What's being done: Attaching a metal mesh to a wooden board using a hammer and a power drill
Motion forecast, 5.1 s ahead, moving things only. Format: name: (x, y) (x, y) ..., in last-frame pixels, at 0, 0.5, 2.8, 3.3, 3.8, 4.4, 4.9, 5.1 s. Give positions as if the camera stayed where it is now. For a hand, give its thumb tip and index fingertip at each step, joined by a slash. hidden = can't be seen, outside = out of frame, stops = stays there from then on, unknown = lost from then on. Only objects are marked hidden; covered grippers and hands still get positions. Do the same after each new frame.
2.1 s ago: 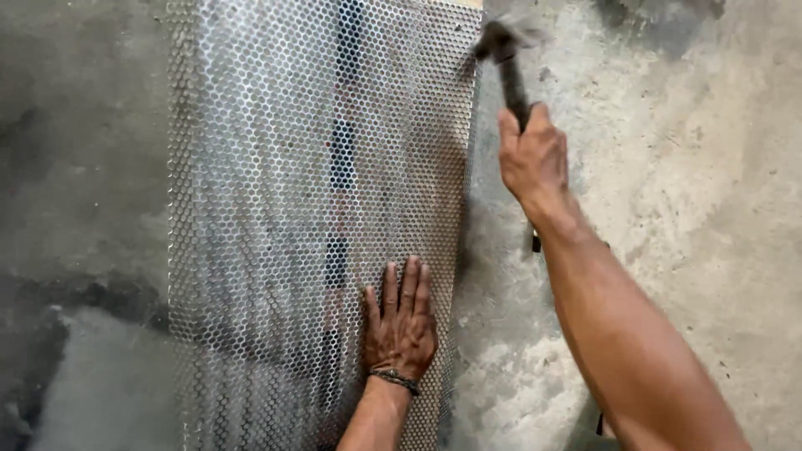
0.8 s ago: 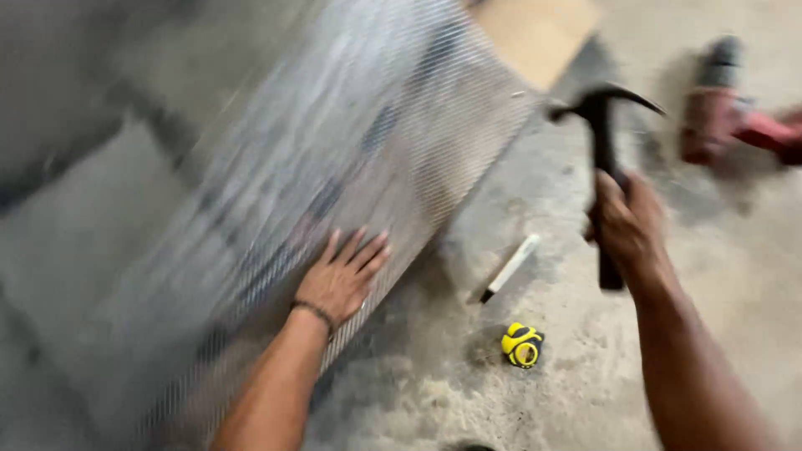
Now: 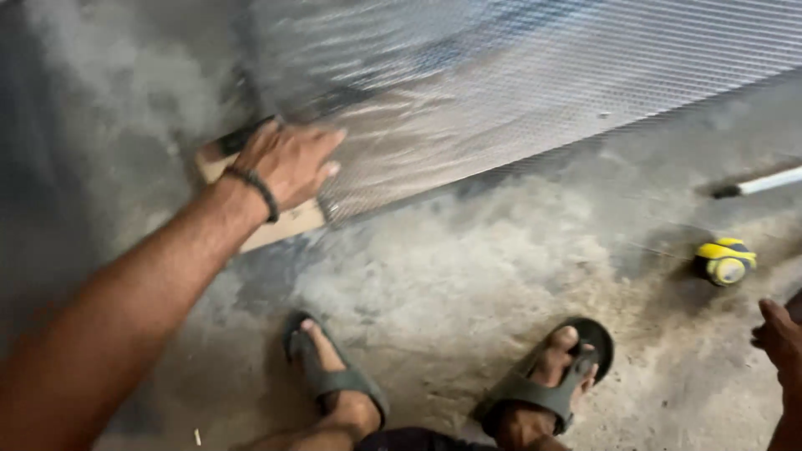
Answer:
claw hammer: (794, 307) (796, 259) (759, 320) stops
red cordless drill: hidden hidden hidden (587, 160) (208, 214) (239, 198) (274, 224) (283, 239)
left hand: (329, 164)/(337, 135) (320, 222)/(308, 174) unknown
right hand: (765, 302)/(753, 299) (723, 291)/(740, 307) unknown

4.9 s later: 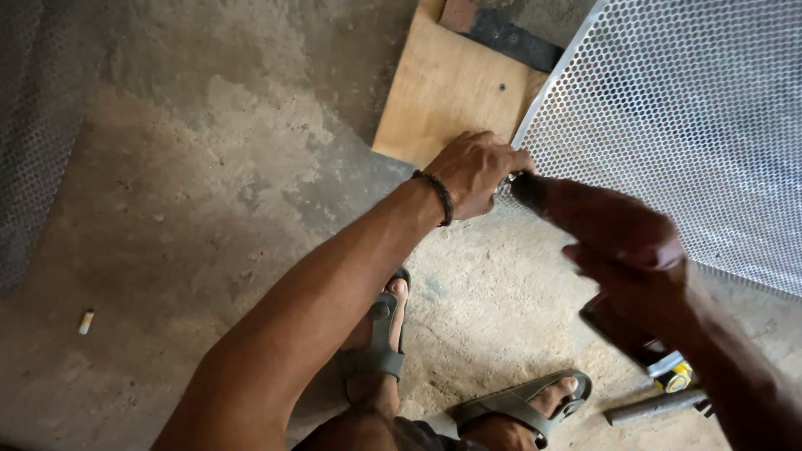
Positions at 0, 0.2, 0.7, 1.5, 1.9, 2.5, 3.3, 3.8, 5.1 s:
red cordless drill: (620, 257) (604, 266) (608, 273) outside outside outside outside outside outside
left hand: (482, 183)/(527, 176) (491, 179)/(523, 177) (497, 176)/(523, 178) (513, 200)/(520, 189) (498, 213)/(507, 205) (499, 212)/(502, 206) (505, 213)/(506, 208) (505, 212)/(508, 206) (721, 264)/(729, 257)
right hand: (574, 252)/(571, 201) (562, 260)/(559, 221) (565, 270)/(554, 205) outside outside outside outside outside outside

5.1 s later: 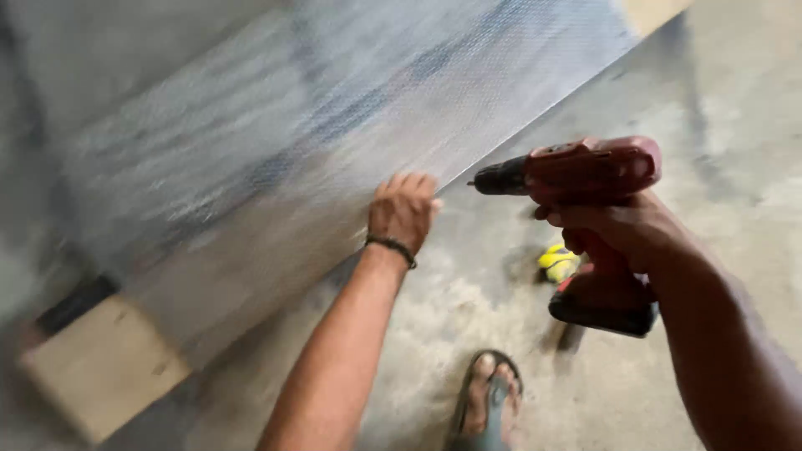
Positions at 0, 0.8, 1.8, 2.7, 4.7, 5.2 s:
claw hammer: (571, 336) (571, 336) (571, 336) (571, 336) (571, 336) (612, 279)
red cordless drill: (595, 215) (750, 57) (746, 58) (748, 177) (714, 240) (714, 240)
left hand: (431, 197)/(425, 191) (430, 341)/(432, 339) (428, 337)/(432, 330) (421, 318)/(427, 314) (353, 323)/(361, 347) unknown
right hand: (562, 210)/(546, 170) (736, 6)/(725, 23) (730, 10)/(724, 27) (729, 123)/(713, 137) (459, 329)/(464, 303) (593, 288)/(625, 259)

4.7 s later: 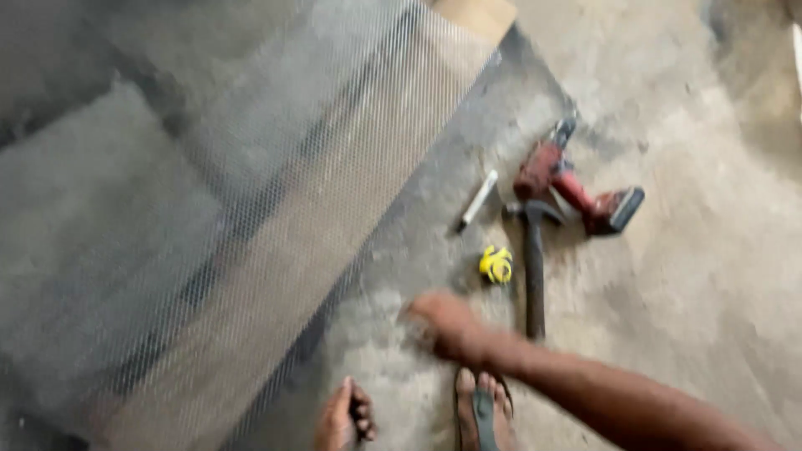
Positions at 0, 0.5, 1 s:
claw hammer: (534, 261) (540, 244) (548, 295)
right hand: (413, 341)/(407, 316) (530, 257)/(543, 222) (511, 264)/(526, 241)

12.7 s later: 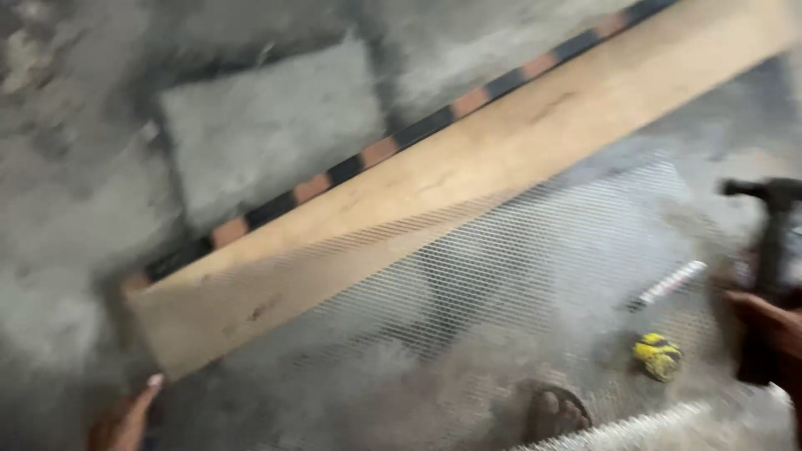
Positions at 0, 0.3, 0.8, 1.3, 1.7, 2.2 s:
claw hammer: (773, 263) (733, 257) (721, 269) (763, 287) (758, 281) (721, 304)
long wooden board with black-striped edge: (451, 169) (451, 169) (429, 154) (499, 71) (494, 67) (501, 145)
left hand: (145, 404)/(150, 385) (146, 407)/(116, 443) (292, 187)/(259, 189) (246, 95)/(222, 69) (254, 112)/(235, 60) (287, 155)/(286, 148)
right hand: (712, 291)/(729, 293) (694, 282)/(705, 276) (698, 296)/(716, 277) (730, 320)/(759, 302) (725, 312)/(753, 289) (695, 325)/(715, 311)

